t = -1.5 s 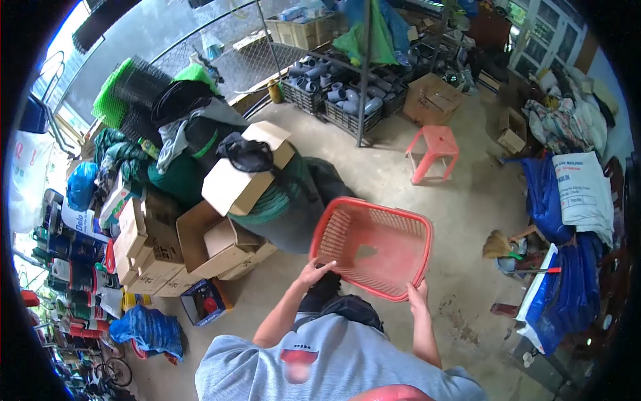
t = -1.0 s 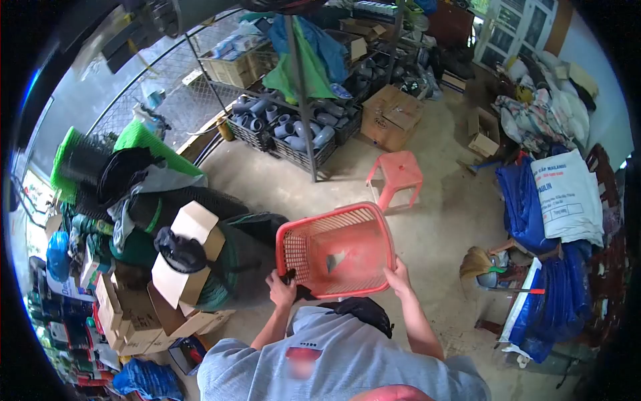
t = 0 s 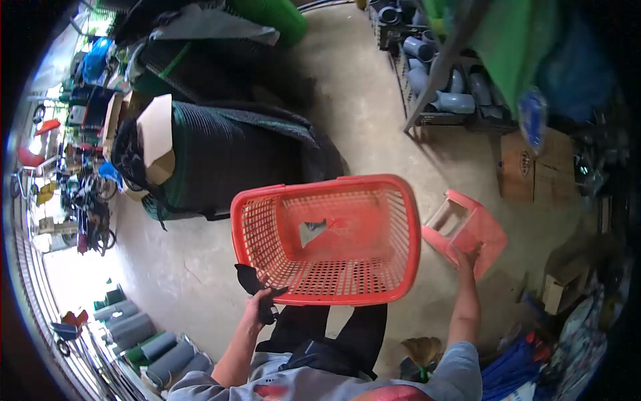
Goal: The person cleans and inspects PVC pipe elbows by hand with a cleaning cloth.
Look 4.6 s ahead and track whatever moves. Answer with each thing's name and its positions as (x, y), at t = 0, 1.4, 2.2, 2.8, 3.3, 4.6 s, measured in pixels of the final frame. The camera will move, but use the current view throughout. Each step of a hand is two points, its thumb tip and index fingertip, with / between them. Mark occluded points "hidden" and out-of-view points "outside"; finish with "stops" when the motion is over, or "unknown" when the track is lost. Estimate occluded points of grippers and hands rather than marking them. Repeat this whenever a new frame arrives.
red plastic basket: (327, 239) (289, 115) (267, 45) (320, 33) (349, 54) (346, 53)
red plastic stool: (465, 234) (345, 83) (361, 73) (349, 125) (344, 103) (341, 117)
black cleaning cloth: (259, 293) (217, 176) (220, 108) (279, 61) (309, 59) (361, 70)
left hand: (266, 289)/(270, 290) (221, 171)/(235, 176) (222, 102)/(228, 102) (284, 57)/(283, 60) (313, 61)/(311, 65) (366, 70)/(369, 72)
right hand: (453, 244)/(481, 240) (365, 169)/(389, 163) (361, 83)/(374, 76) (370, 139)/(384, 131) (348, 108)/(354, 94) (340, 122)/(338, 123)

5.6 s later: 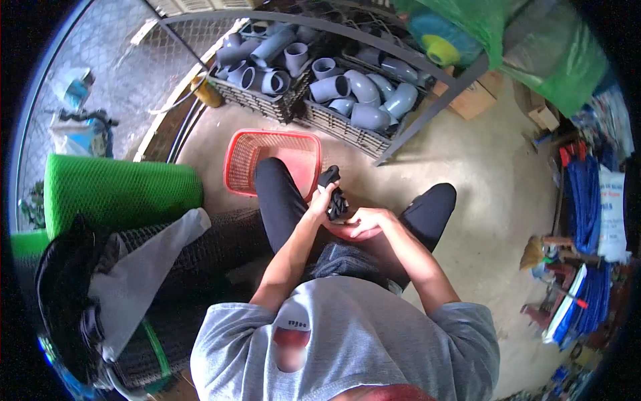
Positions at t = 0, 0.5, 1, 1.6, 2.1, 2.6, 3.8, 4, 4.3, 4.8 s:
black cleaning cloth: (334, 193) (312, 188) (312, 189) (316, 194) (305, 197) hidden (254, 175) (265, 180) (257, 174) (334, 140)
gray PVC pipe elbow: (370, 117) (370, 117) (370, 117) (370, 117) (370, 117) (370, 117) (370, 117) (370, 117) (361, 109) (347, 131)
left hand: (338, 183)/(338, 185) (306, 180)/(308, 180) (306, 180)/(311, 182) (303, 184)/(313, 182) (293, 192)/(301, 184) (276, 310)/(269, 305) (224, 170)/(242, 158) (238, 174)/(254, 163) (232, 175)/(248, 160) (355, 169)/(354, 140)
right hand: (354, 237)/(350, 228) (348, 234)/(340, 217) (341, 231)/(332, 221) (338, 238)/(336, 228) (363, 169)/(362, 165) (412, 320)/(408, 320) (368, 150)/(365, 137) (369, 130)/(375, 103) (359, 120)/(372, 99) (373, 139)/(338, 135)

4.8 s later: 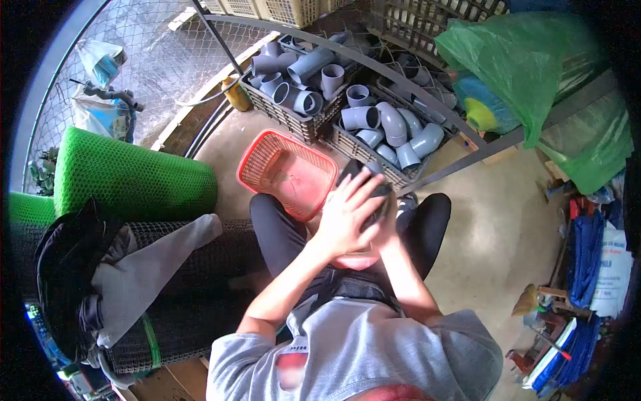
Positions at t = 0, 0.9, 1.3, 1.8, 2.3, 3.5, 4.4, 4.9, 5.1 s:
black cleaning cloth: (365, 188) (329, 185) (354, 201) (359, 222) (360, 209) (362, 225) (335, 225) (319, 217) (304, 209)
gray PVC pipe elbow: (375, 172) (362, 204) (360, 232) (376, 224) (385, 221) (366, 235) (371, 232) (346, 208) (322, 167)
left hand: (379, 220)/(383, 192) (329, 195)/(335, 174) (354, 210)/(361, 199) (370, 237)/(377, 226) (379, 246)/(393, 231) (385, 242)/(393, 229) (353, 243)/(345, 235) (335, 212)/(340, 212) (334, 207)/(329, 196)
right hand: (398, 188)/(366, 177) (390, 195)/(373, 171) (374, 217)/(381, 179) (397, 214)/(373, 202) (391, 208)/(367, 201) (375, 204)/(359, 191) (375, 211)/(359, 191) (358, 238)/(339, 209) (368, 189)/(380, 155)

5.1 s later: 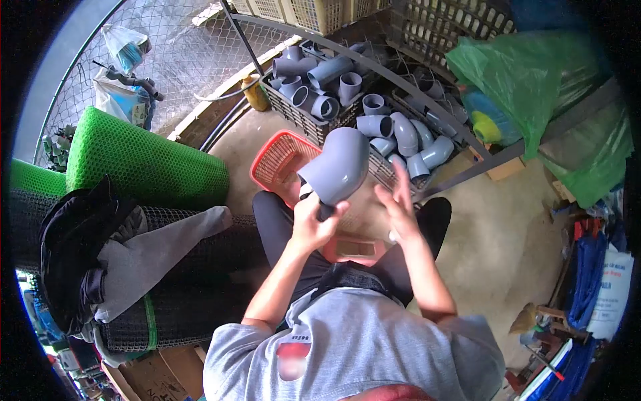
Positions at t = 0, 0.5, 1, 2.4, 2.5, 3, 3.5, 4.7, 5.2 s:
black cleaning cloth: (317, 203) (330, 233) hidden (350, 192) (354, 187) (327, 183) (324, 212) (315, 180) (361, 160)
gray PVC pipe elbow: (337, 165) (361, 199) (377, 189) (368, 195) (374, 172) (349, 209) (351, 191) (304, 192) (304, 192)
gray PVC pipe elbow: (375, 126) (375, 126) (375, 126) (375, 126) (375, 126) (375, 126) (375, 126) (374, 129) (379, 164)
left hand: (345, 203)/(341, 192) (312, 190)/(351, 192) (376, 240)/(373, 204) (359, 201)/(358, 163) (370, 226)/(378, 192) (314, 166)/(346, 158) (331, 202)/(325, 192) (305, 168)/(312, 169) (370, 160)/(362, 138)
right hand: (377, 189)/(390, 160) (371, 218)/(367, 168) (374, 201)/(364, 180) (367, 194)/(358, 176) (382, 182)/(357, 178) (354, 215)/(358, 189) (345, 174)/(344, 180) (386, 131)/(386, 132) (398, 157)/(399, 148)

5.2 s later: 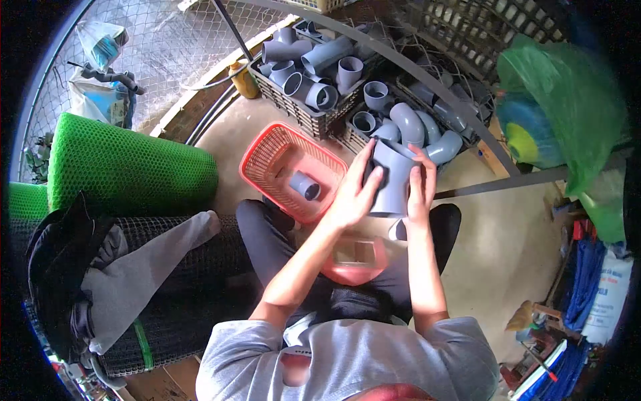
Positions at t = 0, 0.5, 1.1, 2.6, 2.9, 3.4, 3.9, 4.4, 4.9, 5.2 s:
black cleaning cloth: (369, 170) (355, 207) (392, 209) (333, 253) (372, 215) (364, 225) (380, 221) (372, 228) (372, 201) (355, 232)
gray PVC pipe elbow: (392, 178) (367, 240) (403, 211) (346, 205) (353, 220) (340, 222) (334, 211) (342, 216) (354, 229) (327, 215)
left hand: (380, 172)/(371, 142) (357, 224)/(373, 217) (376, 237)/(401, 204) (337, 208)/(340, 187) (351, 224)/(333, 191) (341, 223)/(316, 194) (328, 211)/(301, 183) (346, 218)/(322, 191) (363, 232)/(329, 197) (333, 217)/(298, 195)
right hand: (414, 169)/(415, 156) (387, 202)/(368, 192) (442, 188)/(406, 176) (348, 246)/(345, 238) (386, 199)/(393, 181) (365, 235)/(363, 213) (391, 209)/(389, 201) (380, 223)/(389, 202) (369, 206)/(370, 188) (348, 241)/(353, 209)

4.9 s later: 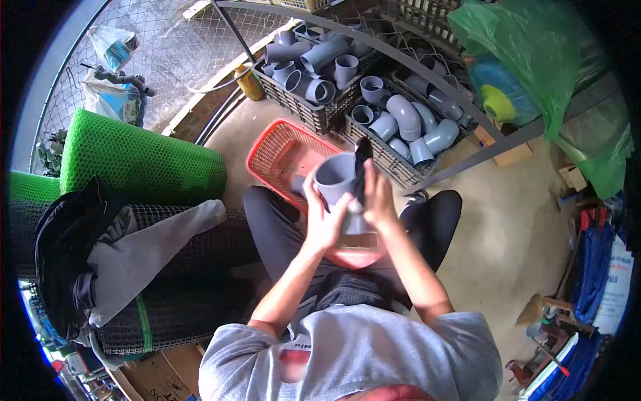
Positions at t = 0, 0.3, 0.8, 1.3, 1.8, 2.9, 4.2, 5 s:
black cleaning cloth: (362, 170) (347, 202) (373, 206) (374, 183) (383, 209) (344, 174) (360, 151) (366, 163)
gray PVC pipe elbow: (342, 190) (319, 183) (331, 189) (346, 205) (317, 181) (320, 174) stops
gray PVC pipe elbow: (405, 116) (405, 116) (405, 116) (405, 116) (405, 116) (405, 116) (367, 194) (390, 182)
left hand: (351, 196)/(320, 165) (324, 185)/(293, 168) (324, 194)/(303, 163) (330, 198)/(333, 180) (305, 167)/(302, 177) (343, 165)/(353, 170) (363, 164)/(364, 142) (375, 190)/(389, 168)
right hand: (358, 174)/(359, 160) (341, 211)/(345, 181) (360, 190)/(346, 178) (360, 168)/(343, 161) (386, 192)/(379, 194) (358, 144)/(371, 140) (392, 160)/(373, 157) (408, 163)/(373, 153)

